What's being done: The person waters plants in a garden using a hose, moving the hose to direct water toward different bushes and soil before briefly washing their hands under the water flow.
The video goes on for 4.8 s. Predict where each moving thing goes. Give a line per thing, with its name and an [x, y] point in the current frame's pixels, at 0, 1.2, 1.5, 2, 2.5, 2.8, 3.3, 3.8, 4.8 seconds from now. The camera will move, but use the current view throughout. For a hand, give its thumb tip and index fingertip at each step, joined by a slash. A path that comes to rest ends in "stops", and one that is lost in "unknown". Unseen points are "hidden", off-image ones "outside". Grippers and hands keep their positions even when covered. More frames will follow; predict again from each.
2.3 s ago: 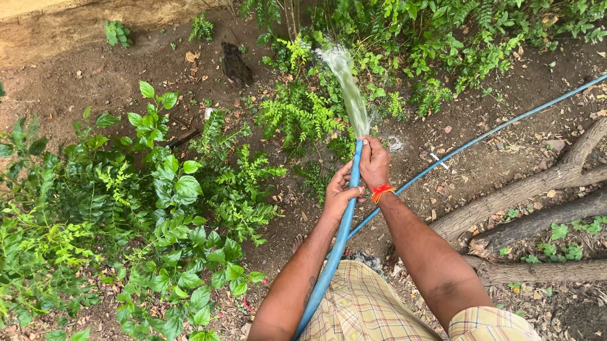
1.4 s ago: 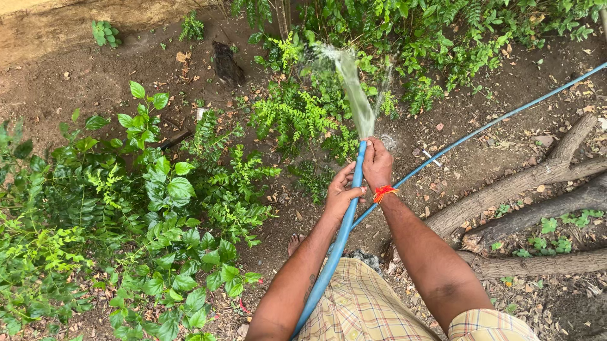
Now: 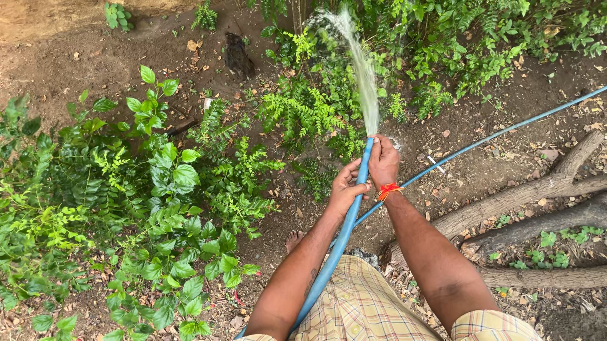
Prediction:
blue garden hose: [348, 225] [346, 224] [345, 225] [343, 223] [342, 223] [342, 223] [341, 222] [341, 222] [379, 243]
left hand: [367, 187]/[360, 159] [364, 185]/[356, 158] [363, 185]/[355, 159] [361, 184]/[353, 157] [359, 183]/[351, 157] [360, 183]/[351, 156] [359, 182]/[352, 156] [360, 182]/[352, 155] [412, 223]/[418, 198]
right hand: [377, 139]/[373, 137] [372, 138]/[369, 135] [371, 137]/[366, 135] [367, 136]/[363, 133] [367, 135]/[364, 132] [367, 135]/[363, 132] [366, 134]/[363, 133] [368, 135]/[364, 134] [447, 187]/[445, 183]

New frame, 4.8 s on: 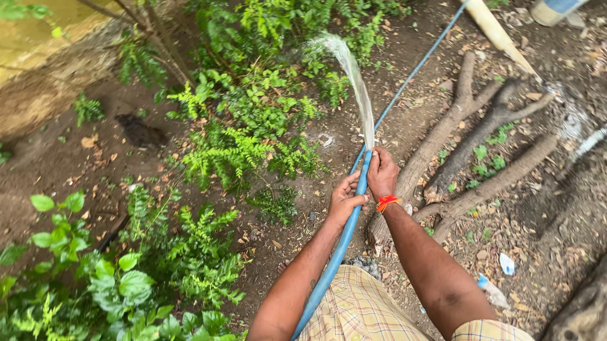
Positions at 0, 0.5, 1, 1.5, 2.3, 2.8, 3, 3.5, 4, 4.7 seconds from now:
blue garden hose: [349, 229] [357, 232] [363, 233] [365, 237] [359, 239] [356, 238] [358, 241] [353, 247] [333, 246] [339, 255]
left hand: [365, 197]/[360, 173] [377, 198]/[374, 173] [384, 201]/[380, 176] [386, 205]/[384, 180] [377, 207]/[374, 183] [376, 207]/[372, 183] [378, 211]/[375, 186] [374, 217]/[372, 193] [348, 215]/[343, 194] [345, 220]/[331, 199]
right hand: [376, 152]/[373, 149] [390, 155]/[387, 151] [399, 157]/[396, 152] [402, 161]/[399, 158] [390, 164]/[387, 161] [388, 164]/[386, 160] [393, 168]/[389, 165] [389, 175]/[388, 171] [357, 173]/[355, 170] [340, 175]/[335, 173]

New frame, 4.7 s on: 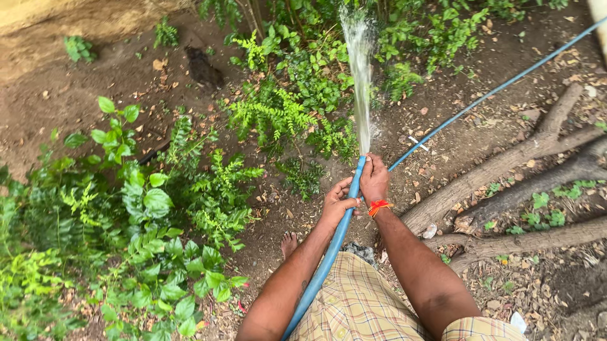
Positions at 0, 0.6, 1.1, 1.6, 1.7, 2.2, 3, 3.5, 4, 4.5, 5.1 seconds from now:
blue garden hose: [340, 231] [343, 237] [345, 238] [341, 233] [340, 231] [331, 221] [309, 208] [300, 201] [293, 197] [296, 199] [316, 215]
left hand: [357, 201]/[352, 179] [358, 204]/[351, 181] [360, 204]/[351, 181] [355, 198]/[346, 175] [354, 196]/[345, 173] [342, 186]/[333, 163] [316, 172]/[308, 150] [310, 164]/[301, 145] [306, 162]/[301, 142] [308, 166]/[304, 145] [322, 177]/[312, 157]
right hand: [369, 158]/[365, 155] [367, 159]/[363, 155] [367, 159]/[362, 156] [361, 152]/[357, 147] [359, 150]/[355, 146] [346, 140]/[340, 136] [315, 125]/[311, 124] [307, 119]/[303, 118] [310, 119]/[308, 117] [315, 123]/[313, 120] [320, 134]/[317, 132]

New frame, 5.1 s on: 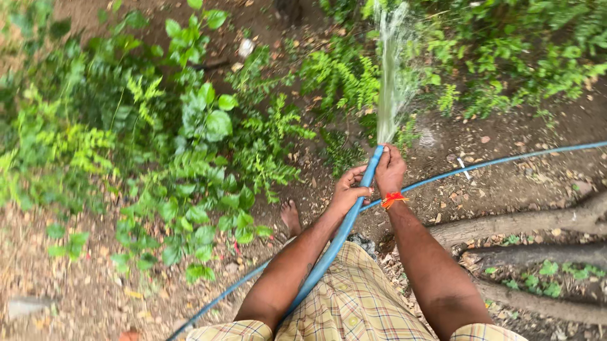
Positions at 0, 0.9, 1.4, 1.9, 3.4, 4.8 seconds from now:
blue garden hose: [347, 224] [352, 234] [358, 233] [358, 230] [455, 221] [582, 215]
left hand: [370, 191]/[367, 167] [374, 201]/[371, 180] [386, 206]/[386, 184] [386, 208]/[389, 186] [486, 207]/[484, 195] outside
right hand: [387, 148]/[383, 144] [391, 159]/[386, 156] [414, 168]/[410, 163] [418, 173]/[417, 167] [535, 187]/[529, 183] outside

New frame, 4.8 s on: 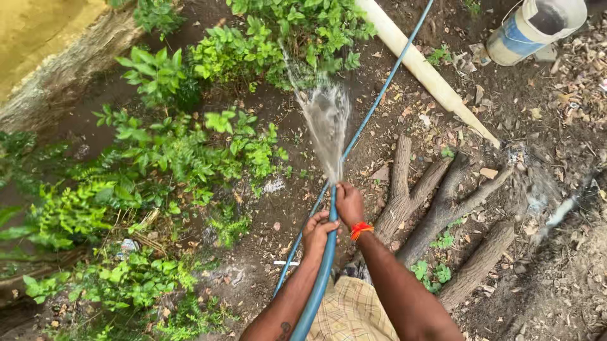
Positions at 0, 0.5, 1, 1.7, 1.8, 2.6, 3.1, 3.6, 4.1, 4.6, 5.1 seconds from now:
blue garden hose: [330, 249] [351, 225] [368, 194] [367, 196] [367, 195] [351, 203] [340, 217] [328, 231] [331, 234] [331, 238] [317, 247]
left hand: [335, 222]/[329, 213] [358, 188]/[348, 180] [371, 148]/[360, 138] [379, 147]/[368, 129] [381, 148]/[371, 129] [363, 156]/[354, 136] [348, 164]/[340, 147] [332, 173]/[324, 156] [333, 178]/[323, 152] [338, 184]/[330, 157] [322, 192]/[315, 167]
right hand: [340, 184]/[339, 185] [360, 150]/[358, 149] [374, 112]/[367, 111] [382, 110]/[377, 108] [384, 111]/[378, 109] [367, 119]/[363, 117] [351, 130]/[347, 128] [334, 142]/[331, 138] [335, 144]/[330, 141] [341, 150]/[337, 148] [325, 159]/[321, 157]

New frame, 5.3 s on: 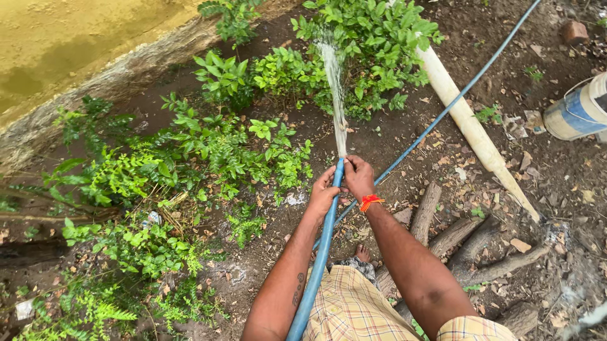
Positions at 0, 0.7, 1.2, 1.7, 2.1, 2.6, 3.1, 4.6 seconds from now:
blue garden hose: [326, 237] [319, 233] [325, 235] [323, 234] [317, 234] [310, 231] [317, 223] [316, 218]
left hand: [339, 189]/[336, 167] [324, 187]/[319, 164] [331, 186]/[325, 163] [328, 184]/[322, 162] [321, 184]/[315, 161] [312, 182]/[305, 159] [317, 176]/[310, 153] [314, 166]/[302, 140]
right hand: [346, 160]/[345, 158] [329, 158]/[328, 155] [336, 157]/[333, 153] [333, 155]/[331, 152] [326, 154]/[323, 151] [314, 151]/[312, 148] [320, 144]/[317, 140] [314, 130]/[310, 127]

